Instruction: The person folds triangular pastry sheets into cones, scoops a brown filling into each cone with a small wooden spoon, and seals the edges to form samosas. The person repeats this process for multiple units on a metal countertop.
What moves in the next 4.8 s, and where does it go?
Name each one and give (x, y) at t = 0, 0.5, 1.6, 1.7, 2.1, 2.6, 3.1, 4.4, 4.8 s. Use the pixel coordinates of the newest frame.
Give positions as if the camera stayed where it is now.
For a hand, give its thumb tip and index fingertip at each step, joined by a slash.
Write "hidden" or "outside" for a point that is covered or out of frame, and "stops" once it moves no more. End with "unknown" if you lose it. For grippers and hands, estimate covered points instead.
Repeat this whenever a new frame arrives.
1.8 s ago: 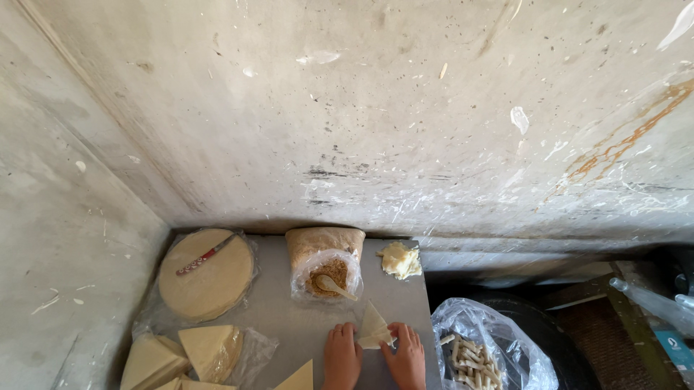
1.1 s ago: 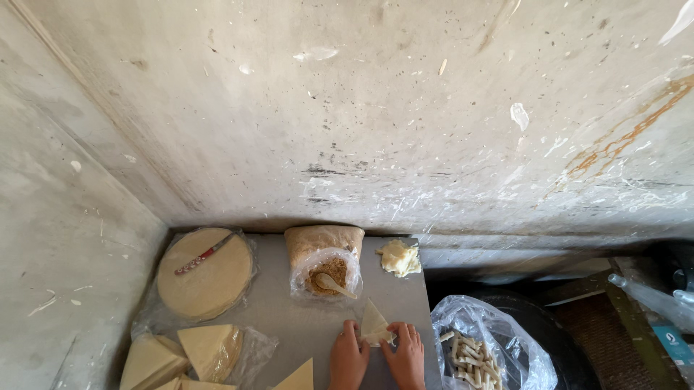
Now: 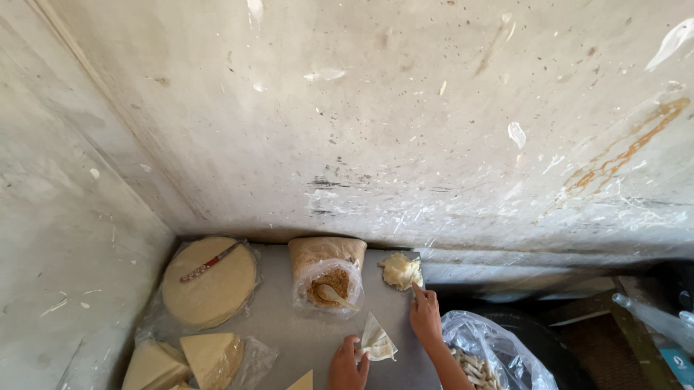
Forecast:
right hand: (415, 300)/(415, 281) (403, 302)/(402, 287) (428, 295)/(422, 281) (426, 301)/(422, 283) (412, 299)/(408, 284) (392, 338)/(374, 323) (403, 337)/(371, 324) (397, 325)/(374, 309) (402, 334)/(375, 315)

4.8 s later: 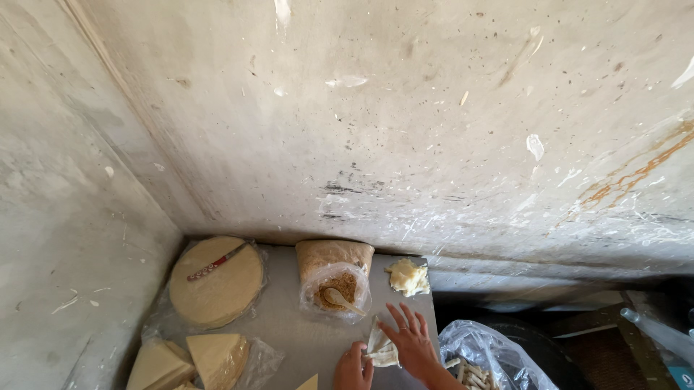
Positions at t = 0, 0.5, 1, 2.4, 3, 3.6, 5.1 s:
small wooden spoon: (340, 300) (340, 300) (340, 300) (340, 295) (353, 301) (394, 351) (342, 301)
right hand: (409, 342)/(381, 321) (407, 350)/(382, 330) (395, 352)/(376, 334) (347, 298)/(347, 292) (372, 308)/(368, 303) (417, 358)/(415, 353) (390, 325)/(388, 314)

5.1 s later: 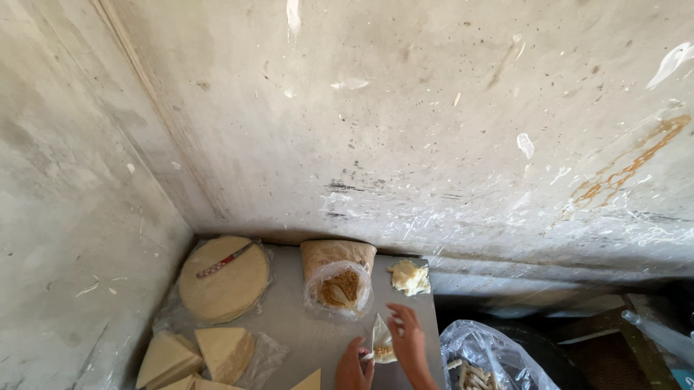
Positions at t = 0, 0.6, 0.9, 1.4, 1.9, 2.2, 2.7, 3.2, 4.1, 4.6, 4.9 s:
triangular pastry sheet: (382, 341) (384, 342) (381, 340) (381, 337) (380, 336) (381, 334) (380, 330) (381, 333) (380, 331) (379, 328) (378, 319)
left hand: (374, 359)/(362, 334) (375, 366)/(370, 345) (375, 355)/(369, 341) (380, 363)/(371, 336) (378, 359)/(370, 335) (380, 362)/(368, 335) (378, 347)/(369, 332) (375, 347)/(370, 331) (377, 344)/(374, 340) (370, 329)/(363, 326) (333, 353)/(326, 340)
right hand: (390, 321)/(388, 310) (396, 350)/(400, 339) (390, 370)/(393, 346) (390, 350)/(395, 339) (388, 350)/(393, 338) (390, 351)/(395, 343) (386, 344)/(394, 331) (392, 349)/(391, 344) (393, 345)/(391, 340) (394, 349)/(385, 327) (398, 332)/(383, 303)

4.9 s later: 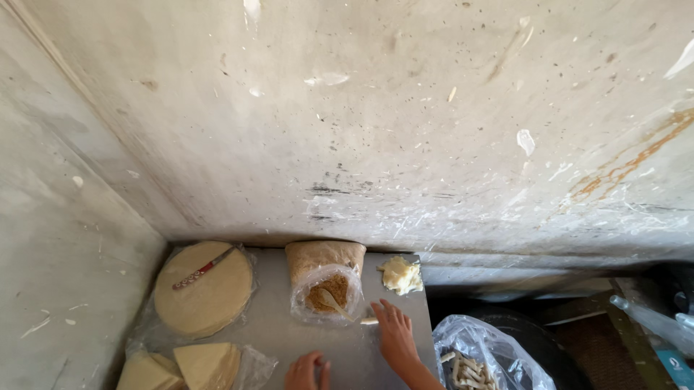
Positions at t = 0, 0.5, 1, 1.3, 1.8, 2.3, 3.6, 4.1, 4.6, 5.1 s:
triangular pastry sheet: (370, 321) (380, 311) hidden hidden hidden hidden hidden hidden hidden hidden
small stack of triangular pastry sheets: (302, 389) (305, 383) (349, 372) (367, 359) (355, 371) (323, 369) (292, 369) (314, 370) (344, 380) (340, 385)
triangular pastry sheet: hidden hidden hidden hidden hidden hidden (404, 318) (400, 343) (403, 352) (403, 352)
left hand: (324, 357)/(317, 344) (315, 380)/(303, 361) (343, 380)/(332, 350) (361, 379)/(350, 345) (343, 377)/(339, 353) (316, 376)/(309, 349) (274, 362)/(264, 344) (303, 362)/(299, 352) (329, 367)/(330, 359) (340, 372)/(334, 352)
right hand: (391, 333)/(375, 303) (389, 315)/(387, 298) (471, 352)/(477, 346) (378, 373)/(382, 365) (388, 345)/(383, 343) (379, 369)/(371, 347) (412, 341)/(400, 325) (386, 362)/(387, 343) (357, 365)/(351, 361) (353, 370)/(349, 369)

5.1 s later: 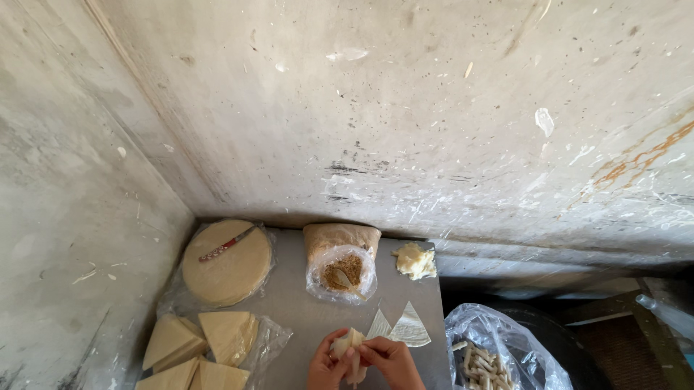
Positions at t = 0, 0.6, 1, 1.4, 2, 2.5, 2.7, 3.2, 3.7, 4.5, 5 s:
small stack of triangular pastry sheets: (349, 352) (342, 349) (299, 342) stops
triangular pastry sheet: (378, 327) (378, 327) (378, 327) (378, 327) (378, 327) (378, 327) (378, 327) (380, 334) (382, 337) (399, 333) (388, 319)
thin pastry piece: hidden (368, 334) (396, 334) (377, 354) (374, 356) (416, 324) (373, 345) (371, 345) (374, 349) hidden hidden
left hand: (350, 350)/(345, 332) (333, 343)/(328, 324) (295, 343)/(288, 326) (376, 351)/(371, 348) (368, 346)/(370, 347) (318, 342)/(322, 332) (342, 345)/(339, 338) (361, 342)/(354, 343) (362, 347)/(357, 345) (389, 333)/(382, 322) (369, 313)/(363, 308)
right hand: (362, 348)/(358, 347) (396, 330)/(386, 331) (414, 321)/(400, 319) (384, 343)/(385, 334) (388, 346)/(384, 338) (413, 326)/(414, 319) (386, 361)/(375, 346) (386, 376)/(371, 350) (388, 376)/(376, 358) (415, 324)/(410, 316) (395, 317)/(400, 300)

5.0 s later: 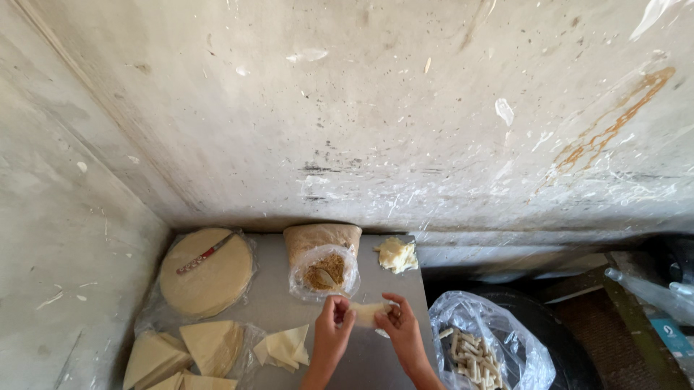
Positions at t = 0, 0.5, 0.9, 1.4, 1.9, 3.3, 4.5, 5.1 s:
triangular pastry sheet: (368, 314) (356, 341) stops
triangular pastry sheet: (383, 330) (383, 330) (383, 330) (383, 330) (387, 325) (400, 315) stops
left hand: (354, 311)/(348, 306) (342, 354)/(337, 341) stops
right hand: (380, 312)/(383, 295) (363, 352)/(370, 333) (371, 358)/(379, 339) (375, 359)/(376, 339) (396, 324)/(398, 307) (380, 342)/(354, 326) (382, 328)/(349, 319) (377, 333)/(360, 325)

